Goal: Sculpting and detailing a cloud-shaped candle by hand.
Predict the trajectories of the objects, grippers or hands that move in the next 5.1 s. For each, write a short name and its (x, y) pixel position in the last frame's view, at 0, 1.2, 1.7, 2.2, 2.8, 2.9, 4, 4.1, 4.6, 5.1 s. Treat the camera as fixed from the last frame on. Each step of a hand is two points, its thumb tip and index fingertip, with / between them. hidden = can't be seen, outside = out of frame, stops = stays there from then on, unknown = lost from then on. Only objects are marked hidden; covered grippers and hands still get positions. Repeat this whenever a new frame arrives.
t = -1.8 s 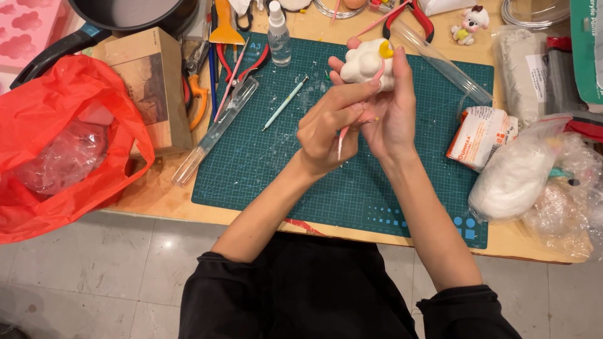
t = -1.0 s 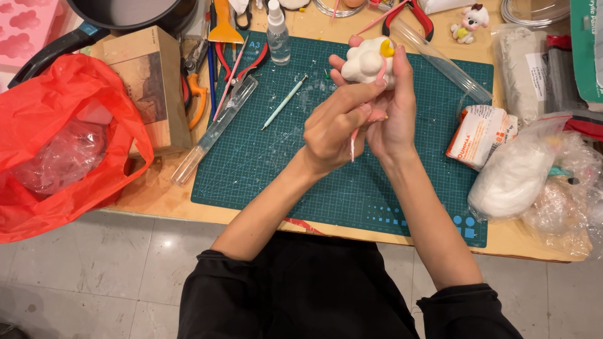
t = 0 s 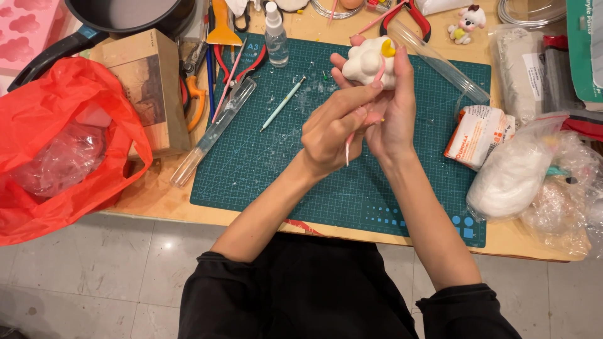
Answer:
white cloud-shaped candle with yellow moon: (368, 61) (373, 68) (366, 74) (368, 79) (366, 78) (368, 73) (362, 73) (362, 71) (361, 72) (356, 75)
pink plastic sculpting tool: (359, 118) (321, 42) (304, 120) stops
left hand: (384, 113)/(358, 112) (310, 52)/(306, 53) (344, 47)/(349, 39) (368, 60)/(361, 49) (359, 64)/(359, 49) (355, 57)/(367, 35) (361, 59)/(353, 51) (359, 56)/(351, 52) (359, 61)/(350, 56) (356, 60)/(346, 57)
right hand: (410, 49)/(366, 38) (408, 43)/(363, 47) (393, 48)/(352, 58) (390, 50)/(355, 59) (386, 52)/(356, 56) (390, 50)/(360, 51) (381, 59)/(364, 41) (379, 59)/(365, 40) (377, 59)/(362, 40) (371, 62)/(359, 45)

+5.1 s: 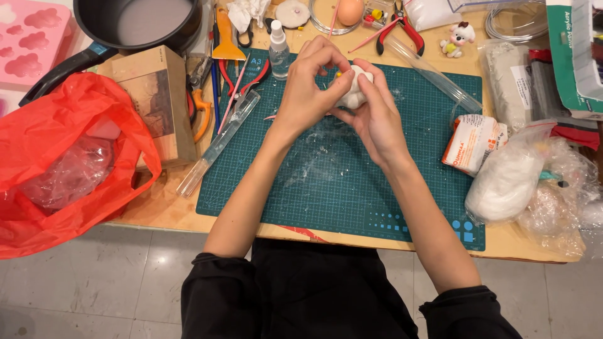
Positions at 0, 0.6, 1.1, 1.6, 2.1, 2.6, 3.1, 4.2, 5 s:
white cloud-shaped candle with yellow moon: (352, 89) (349, 92) (340, 113) (337, 121) (348, 89) stops
left hand: (352, 75)/(343, 72) (348, 76)/(342, 69) (329, 104)/(328, 95) (326, 113)/(326, 103) (347, 80)/(345, 71) (343, 72)/(342, 68) (345, 79)/(340, 74) (340, 78)/(341, 72) (341, 73)/(343, 68)
right hand: (366, 77)/(354, 61) (362, 78)/(350, 63) (344, 93)/(331, 90) (338, 101)/(325, 100) (367, 73)/(343, 67) (362, 75)/(348, 69) (360, 78)/(348, 71) (360, 77)/(344, 70) (367, 74)/(340, 70)

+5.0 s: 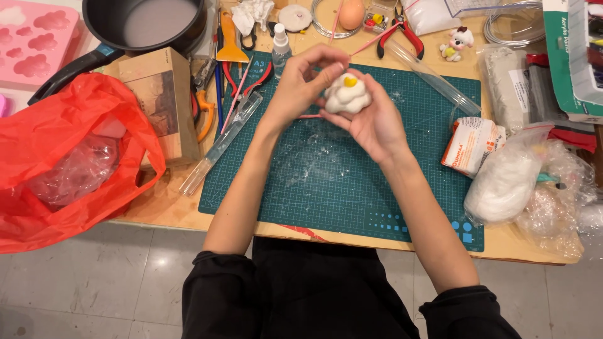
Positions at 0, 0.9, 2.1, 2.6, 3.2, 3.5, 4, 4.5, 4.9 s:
white cloud-shaped candle with yellow moon: (347, 94) (358, 64) (369, 82) (368, 84) (368, 106) (367, 112) (364, 109) (368, 70) (385, 71)
left hand: (342, 76)/(344, 71) (372, 91)/(358, 36) (373, 112)/(379, 53) (372, 113)/(379, 55) (364, 133)/(380, 82) (363, 139)/(385, 95) (361, 137)/(382, 91) (386, 95)/(361, 42) (365, 73)/(363, 52)
right hand: (368, 77)/(342, 73) (396, 65)/(361, 52) (392, 77)/(394, 65) (390, 78)/(388, 67) (392, 86)/(385, 76) (389, 96)/(381, 90) (385, 94)/(380, 88) (408, 61)/(355, 49) (417, 57)/(385, 38)

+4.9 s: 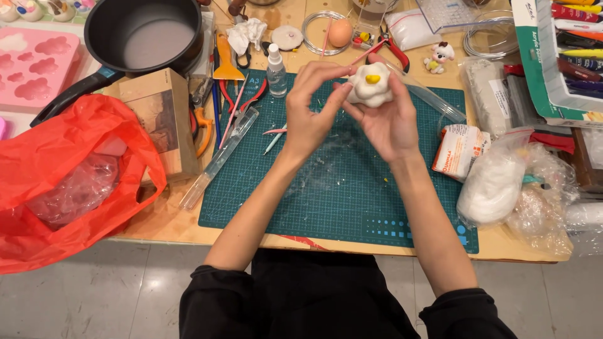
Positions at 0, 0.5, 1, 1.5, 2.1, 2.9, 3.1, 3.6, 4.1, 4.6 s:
white cloud-shaped candle with yellow moon: (370, 86) (378, 87) (384, 94) (384, 97) (380, 100) (343, 112) (342, 108) (380, 84) (382, 83) (372, 103)
left hand: (351, 88)/(349, 69) (356, 96)/(352, 90) (355, 102)/(360, 93) (356, 108)/(360, 98) (354, 105)/(355, 101) (335, 102)/(335, 95) (332, 92)/(335, 90) (340, 92)/(340, 81) (282, 118)/(285, 117) (281, 104)/(283, 103)
right hand: (400, 72)/(369, 55) (379, 93)/(384, 58) (383, 104)/(395, 70) (383, 109)/(394, 74) (377, 111)/(391, 77) (359, 87)/(331, 94) (360, 86)/(330, 93) (404, 72)/(373, 70) (407, 67)/(372, 71) (393, 82)/(363, 87)

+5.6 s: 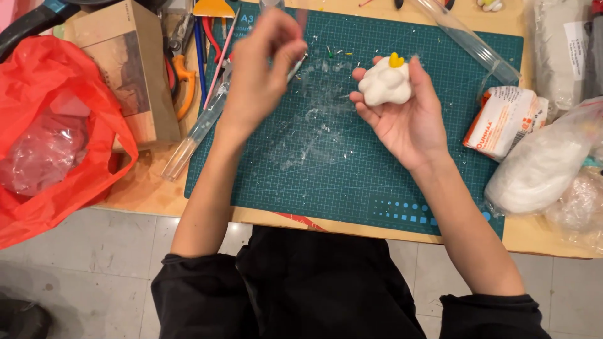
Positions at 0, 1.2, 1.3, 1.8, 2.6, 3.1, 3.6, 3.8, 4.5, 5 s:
white cloud-shaped candle with yellow moon: (385, 81) (373, 92) (372, 91) (378, 79) (390, 79) (371, 92) (364, 99) stops
pink plastic sculpting tool: (301, 21) (315, 61) (319, 63) (306, 62) (278, 48) (295, 63) (303, 67) (302, 68) (307, 74) (307, 73)
left hand: (304, 52)/(299, 48) (298, 44)/(321, 61) (309, 47)/(330, 61) (292, 45)/(316, 54) (301, 55)/(313, 41) (324, 66)/(336, 63) (346, 80)/(345, 78) (348, 82)/(346, 81) (350, 87)/(349, 87) (350, 87)/(349, 87)
right hand: (421, 59)/(377, 61) (400, 67)/(357, 72) (400, 66)/(355, 73) (408, 65)/(374, 61) (418, 65)/(389, 59) (396, 77)/(368, 70) (391, 81)/(359, 74) (387, 84)/(356, 76) stops

